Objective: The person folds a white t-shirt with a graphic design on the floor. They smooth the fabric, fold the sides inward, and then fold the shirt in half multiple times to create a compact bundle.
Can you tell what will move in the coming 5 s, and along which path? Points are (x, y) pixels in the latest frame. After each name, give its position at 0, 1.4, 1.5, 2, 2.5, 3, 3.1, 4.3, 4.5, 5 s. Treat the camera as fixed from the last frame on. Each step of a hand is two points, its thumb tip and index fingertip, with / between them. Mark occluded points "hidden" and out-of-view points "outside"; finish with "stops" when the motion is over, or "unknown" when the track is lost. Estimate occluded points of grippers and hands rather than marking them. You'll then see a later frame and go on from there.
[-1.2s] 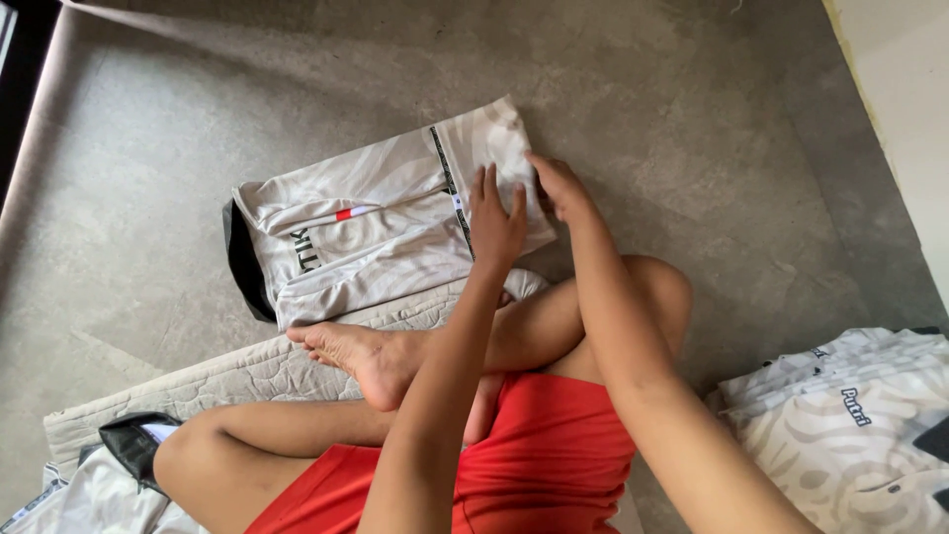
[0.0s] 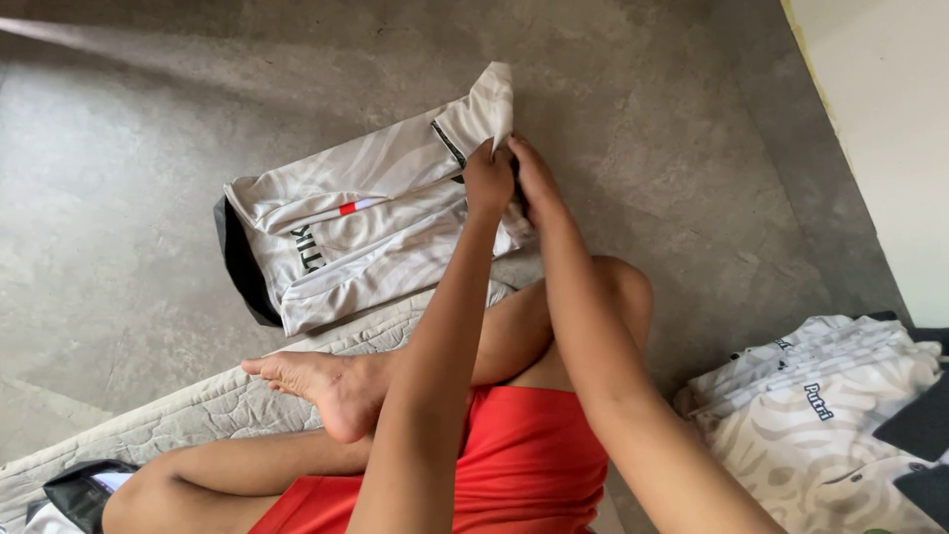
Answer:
white t-shirt with black collar: (378, 215) (396, 180) (405, 172) (359, 207) (356, 203) (358, 202) (355, 205) (363, 188) (367, 192) (354, 182)
left hand: (497, 151)/(503, 139) (289, 241)/(280, 230) (318, 261)/(313, 254) (333, 282)/(312, 291) (356, 283)/(317, 273) (344, 284)/(335, 291) (340, 286)/(326, 290) (289, 196)/(269, 194) (291, 194)/(286, 195) (267, 175)/(277, 184)
right hand: (517, 135)/(513, 126) (468, 176)/(481, 166) (476, 172)/(488, 165) (457, 195)/(468, 179) (457, 198)/(474, 169) (452, 208)/(465, 188) (444, 218)/(466, 191) (404, 142)/(407, 125) (408, 146)/(416, 115) (404, 110)/(398, 92)

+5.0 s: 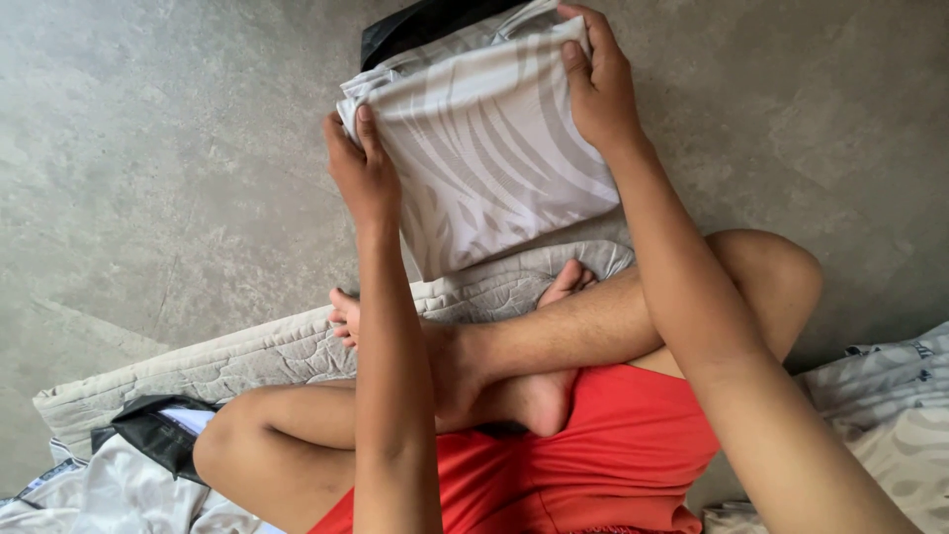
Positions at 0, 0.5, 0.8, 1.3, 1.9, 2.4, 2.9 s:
white t-shirt with black collar: (476, 136) (480, 125) (479, 137) (485, 150) (482, 149) (479, 155) (486, 168)
left hand: (359, 113)/(363, 122) (397, 138)/(342, 111) (390, 202)/(377, 207) (445, 262)/(428, 272) (428, 262)/(409, 258) stops
right hand: (570, 41)/(562, 8) (560, 60)/outside (572, 127)/(591, 108) (600, 203)/(618, 180) (590, 199)/(616, 175) (584, 201)/(587, 185) (570, 223)/(589, 197)

